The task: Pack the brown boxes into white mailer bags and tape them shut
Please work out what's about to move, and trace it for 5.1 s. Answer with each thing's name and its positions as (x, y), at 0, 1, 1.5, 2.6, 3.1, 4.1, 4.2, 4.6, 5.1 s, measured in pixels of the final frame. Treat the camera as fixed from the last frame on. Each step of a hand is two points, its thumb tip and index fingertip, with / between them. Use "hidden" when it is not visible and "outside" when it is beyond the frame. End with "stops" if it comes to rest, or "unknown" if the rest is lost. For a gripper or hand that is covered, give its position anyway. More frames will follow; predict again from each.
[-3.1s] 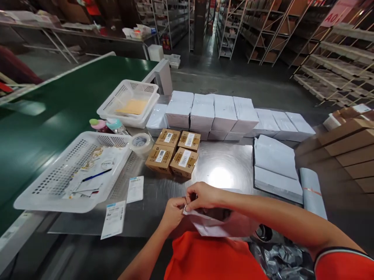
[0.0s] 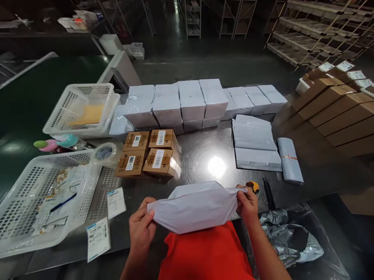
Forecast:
white mailer bag with boxes inside: (196, 207) (197, 207) (198, 208) (202, 170) (205, 183) (211, 178) (209, 179) stops
yellow and black tape dispenser: (251, 189) (251, 189) (251, 189) (251, 189) (251, 199) (225, 159) (226, 162) (231, 178) (229, 177)
left hand: (156, 208)/(156, 218) (169, 196)/(171, 194) (181, 200)/(181, 200) (203, 150)/(202, 146) (217, 154)/(214, 151) (214, 153)/(212, 151) (213, 153)/(211, 151) (217, 159)/(215, 154) unknown
right hand: (238, 190)/(237, 198) (220, 189)/(219, 193) (215, 190)/(217, 201) (225, 175)/(226, 166) (245, 208)/(249, 198) (228, 159)/(224, 158) (231, 165)/(226, 162) (235, 177)/(229, 174) (232, 174)/(227, 172)

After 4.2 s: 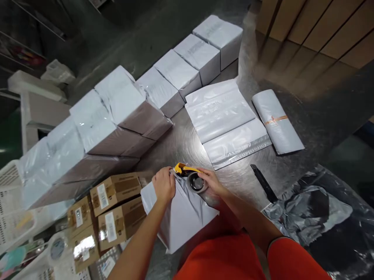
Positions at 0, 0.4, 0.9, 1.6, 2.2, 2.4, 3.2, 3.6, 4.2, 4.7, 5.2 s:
white mailer bag with boxes inside: (178, 213) (176, 217) (174, 217) (170, 217) (174, 222) (171, 245) (176, 226) (185, 227) (183, 224) (184, 224) (168, 230)
yellow and black tape dispenser: (192, 177) (203, 195) (202, 191) (234, 228) (204, 236) (201, 224) (212, 199) (240, 269) (208, 272) (234, 277) (236, 235)
left hand: (172, 174)/(172, 168) (177, 182)/(175, 174) unknown
right hand: (200, 175)/(197, 170) (210, 190)/(206, 184) (207, 186)/(203, 181) (243, 229)/(234, 216) (213, 248)/(212, 229) (208, 231)/(206, 215) (222, 202)/(218, 198) outside/(246, 254) (214, 278)/(209, 254) outside/(240, 259) (254, 249)/(248, 228)

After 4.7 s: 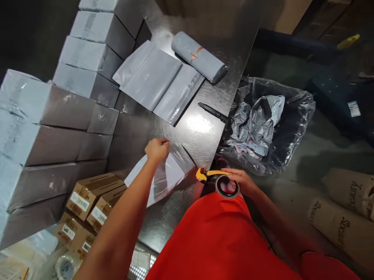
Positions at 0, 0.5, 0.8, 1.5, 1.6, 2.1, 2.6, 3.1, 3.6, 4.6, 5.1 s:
white mailer bag with boxes inside: (164, 171) (140, 173) (134, 171) (140, 174) (138, 179) (129, 200) (142, 205) (133, 210) (133, 205) (138, 210) (140, 202)
yellow and black tape dispenser: (219, 182) (195, 149) (154, 136) (189, 161) (186, 169) (170, 166) (196, 224) (182, 197) (177, 194) (189, 197) (189, 185)
left hand: (166, 143)/(168, 142) (102, 163)/(107, 158) (153, 185)/(137, 142) (151, 172)/(134, 152) (146, 168)/(127, 155) (157, 204)/(157, 184) (159, 190)/(152, 183) (152, 228)/(149, 184) (147, 231)/(156, 214) (159, 219)/(164, 191) (152, 187)/(146, 175)
right hand: (227, 175)/(221, 170) (208, 142)/(204, 137) (169, 131)/(168, 130) (197, 154)/(192, 150) (198, 161)/(194, 155) (176, 152)/(173, 153) (205, 207)/(198, 196) (191, 182)/(185, 176) (186, 178)/(182, 173) (198, 182)/(193, 173) (195, 172)/(191, 165)

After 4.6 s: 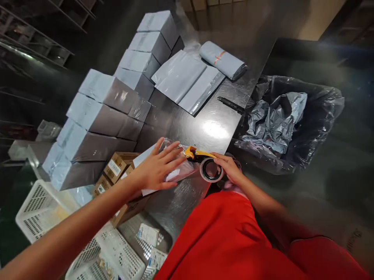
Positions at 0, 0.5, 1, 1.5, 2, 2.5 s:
white mailer bag with boxes inside: (164, 166) (165, 164) (166, 165) (162, 155) (158, 137) (151, 128)
yellow and black tape dispenser: (206, 164) (207, 154) (201, 178) (201, 169) (217, 126) (208, 112)
left hand: (179, 179)/(185, 157) (176, 152)/(171, 145) (176, 152)/(173, 141) (178, 150)/(178, 143) (167, 157)/(144, 140) (177, 158)/(158, 137)
right hand: (214, 158)/(209, 153) (212, 149)/(208, 145) (208, 174)/(202, 169) (201, 170)/(197, 169) (221, 143)/(216, 144) (169, 138)/(161, 133)

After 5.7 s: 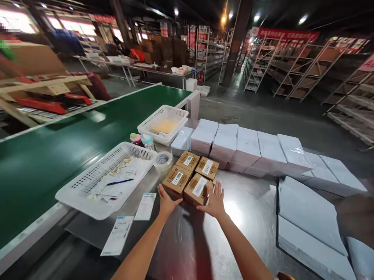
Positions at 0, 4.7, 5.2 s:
flat white mailer bag: (310, 222) (311, 236) (315, 242)
right hand: (198, 208)/(211, 183) outside/(306, 275) (306, 275)/(299, 266)

